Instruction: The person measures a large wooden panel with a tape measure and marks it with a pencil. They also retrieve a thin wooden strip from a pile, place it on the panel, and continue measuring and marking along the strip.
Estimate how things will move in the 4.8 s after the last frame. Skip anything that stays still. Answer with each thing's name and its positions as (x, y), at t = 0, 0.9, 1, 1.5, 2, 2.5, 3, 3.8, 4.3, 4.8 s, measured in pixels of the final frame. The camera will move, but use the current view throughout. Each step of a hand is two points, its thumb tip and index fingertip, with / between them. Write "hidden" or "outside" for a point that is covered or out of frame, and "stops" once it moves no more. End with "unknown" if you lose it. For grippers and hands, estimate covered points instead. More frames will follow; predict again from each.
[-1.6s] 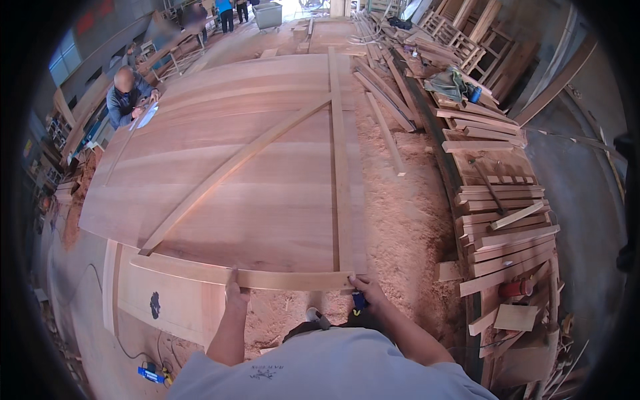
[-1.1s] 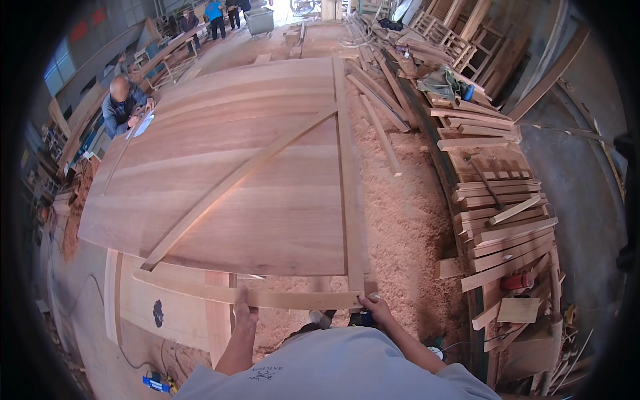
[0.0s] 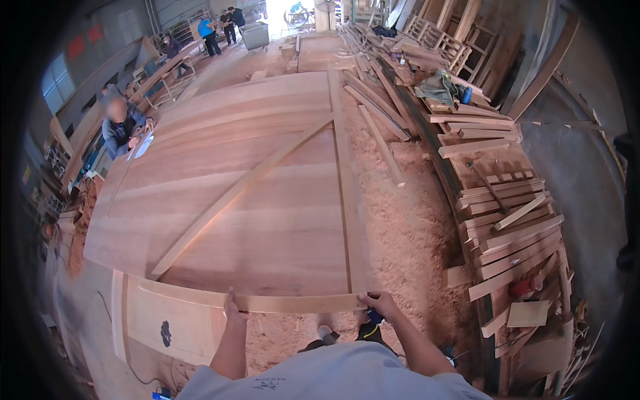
large wooden set square with diagonal brace: (240, 186) (242, 186) (241, 186) (240, 186) (242, 185) (243, 184) (246, 182) (243, 184) (244, 186) (229, 200)

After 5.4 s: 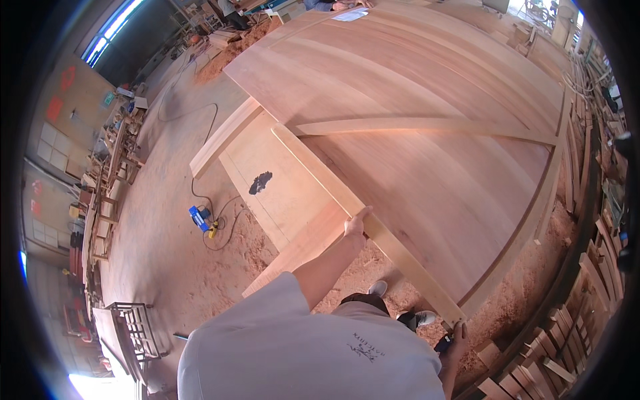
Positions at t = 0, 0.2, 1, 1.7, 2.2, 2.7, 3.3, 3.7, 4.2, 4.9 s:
large wooden set square with diagonal brace: (430, 125) (431, 124) (441, 125) (456, 124) (460, 126) (468, 133) (475, 138) (482, 138) (523, 153) (539, 95)
blue and yellow tape measure: (443, 344) (442, 344) (444, 349) (439, 337) (439, 336) (439, 333) (414, 368) (437, 364) (486, 375) (555, 299)
left hand: (371, 207)/(368, 208) (370, 208)/(368, 209) (347, 208)/(350, 208) (351, 197)/(351, 200) (351, 195)/(354, 198) (353, 195)/(357, 201) (398, 250)/(395, 255) (394, 257)/(380, 266) (493, 268)/(500, 250) (545, 237)/(543, 235)
right hand: (460, 324)/(457, 319) (460, 324)/(458, 320) (455, 325)/(451, 326) (451, 316)/(447, 316) (453, 315)/(449, 314) (457, 315)/(449, 314) (437, 360)/(427, 356) (454, 354)/(445, 351) (496, 366)/(491, 363) (560, 293)/(557, 290)

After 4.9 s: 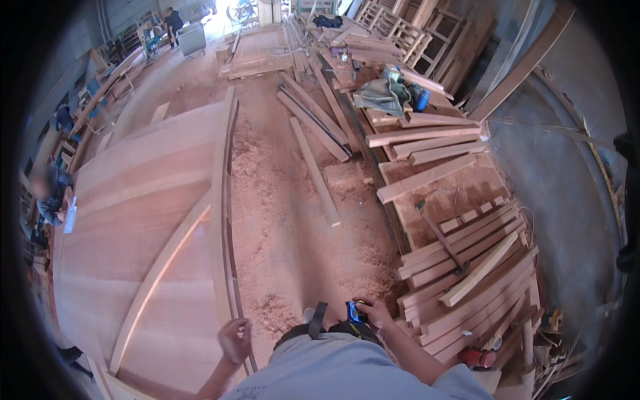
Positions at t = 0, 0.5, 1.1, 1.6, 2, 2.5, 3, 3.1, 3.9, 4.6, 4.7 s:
blue and yellow tape measure: (356, 311) (306, 214) (294, 137) (312, 97) (316, 95) (361, 82) (363, 74) (363, 73) (365, 63) stops
olive canvas tool bag: (383, 97) (383, 97) (383, 97) (383, 97) (383, 97) (381, 91) (384, 92) (383, 93) (383, 85) (378, 81) (379, 81)
left hand: (250, 325)/(249, 323) (298, 198)/(308, 203) (297, 128)/(297, 130) (317, 91)/(318, 95) (323, 93)/(323, 96) (369, 82)/(371, 83) (380, 97)/(379, 97) (378, 97)/(377, 96) (371, 62)/(369, 62) (368, 59)/(363, 59) (368, 60)/(364, 60)
right hand: (356, 303)/(352, 299) (309, 211)/(311, 205) (334, 134)/(333, 137) (371, 125)/(372, 127) (388, 102)/(397, 102) (387, 102)/(389, 103) (371, 97)/(372, 95) (369, 94)/(370, 93) (380, 85)/(382, 83) (375, 77)/(376, 75) (375, 79)/(376, 77)

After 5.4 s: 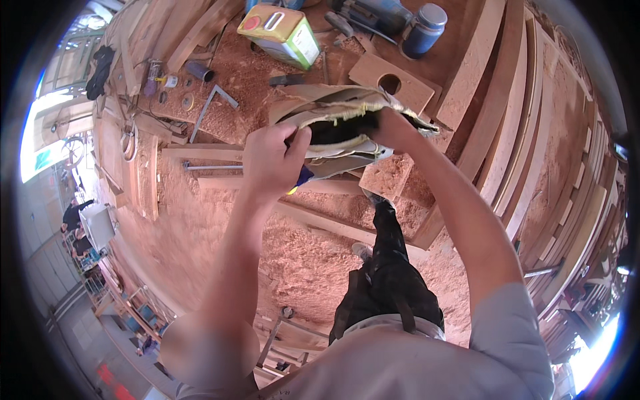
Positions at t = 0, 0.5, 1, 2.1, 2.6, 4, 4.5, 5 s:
blue and yellow tape measure: (301, 178) (302, 174) (295, 183) (302, 213) (302, 206) (298, 199) (295, 174) (299, 165)
olive canvas tool bag: (345, 128) (352, 125) (352, 141) (347, 152) (351, 157) (351, 145) (347, 139) (349, 133)
left hand: (306, 129)/(295, 148) (305, 131)/(295, 152) (292, 141)/(284, 160) (295, 177)/(287, 193) (294, 168)/(285, 188) (289, 159)/(281, 178) (288, 128)/(283, 146) (296, 118)/(288, 137)
right hand: (370, 130)/(367, 121) (328, 104)/(329, 100) (311, 165)/(311, 162) (357, 132)/(358, 122) (354, 207)/(353, 210) (333, 115)/(325, 105) (366, 134)/(359, 124) (336, 115)/(342, 109)

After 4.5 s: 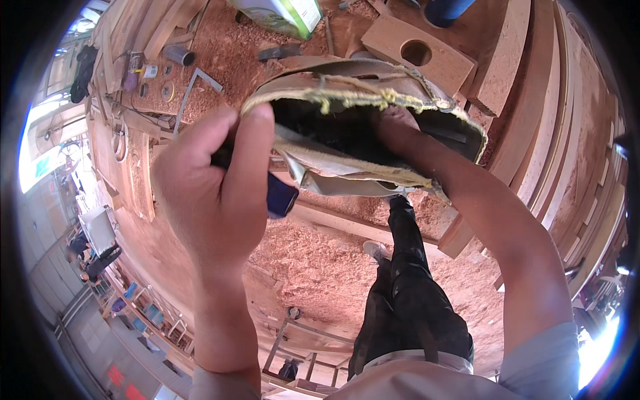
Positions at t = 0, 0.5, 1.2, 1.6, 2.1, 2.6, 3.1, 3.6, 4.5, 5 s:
blue and yellow tape measure: (279, 195) (284, 179) (348, 316) (356, 332) (397, 380) (420, 386) outside outside outside outside
left hand: (259, 110)/(254, 143) (271, 87)/(259, 126) (416, 208)/(410, 187) (355, 312)/(358, 311) (382, 383)/(394, 372) (408, 389)/(412, 384) outside outside outside outside
right hand: (382, 117)/(372, 105) (342, 94)/(348, 87) (449, 128)/(446, 122) (488, 217)/(487, 214) (405, 271)/(409, 270) (346, 332)/(349, 328) outside outside outside outside

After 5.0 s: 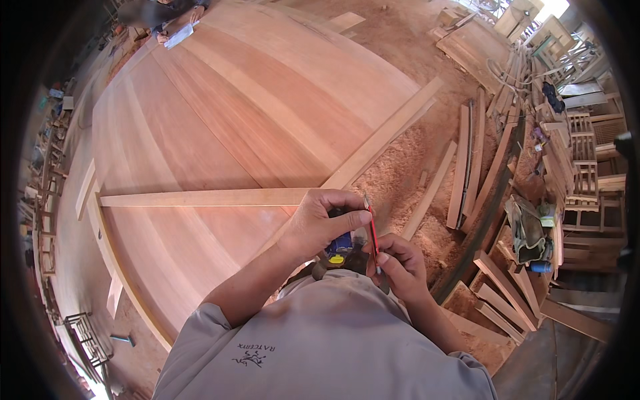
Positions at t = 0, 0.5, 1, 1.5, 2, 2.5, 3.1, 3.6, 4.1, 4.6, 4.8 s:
large wooden set square with diagonal brace: (205, 198) (205, 198) (205, 198) (205, 198) (155, 204) (152, 202) (186, 198) (203, 198) (202, 188) (213, 180) (216, 179)
blue and yellow tape measure: (339, 246) (334, 245) (297, 238) (272, 301) (178, 333) (167, 323) (162, 328) (213, 263) (284, 177) stops
red pencil: (372, 232) (372, 254) (416, 219) (351, 166) (272, 172) (280, 176) (265, 188) (382, 225) (412, 212) (431, 150) (435, 124)
left hand: (369, 217)/(367, 218) (358, 214)/(359, 220) (310, 224)/(302, 206) (261, 287)/(250, 288) (166, 324)/(155, 325) (163, 315)/(160, 317) (161, 318)/(159, 315) (225, 254)/(227, 219) (294, 217)/(332, 183) stops
right hand: (381, 254)/(368, 252) (350, 263)/(359, 229) (408, 204)/(404, 198) (343, 182)/(336, 166) (269, 195)/(263, 175) (278, 199)/(272, 178) (261, 209)/(256, 189) (381, 216)/(383, 210) (413, 199)/(406, 197) (429, 142)/(430, 140) (433, 119)/(435, 116)

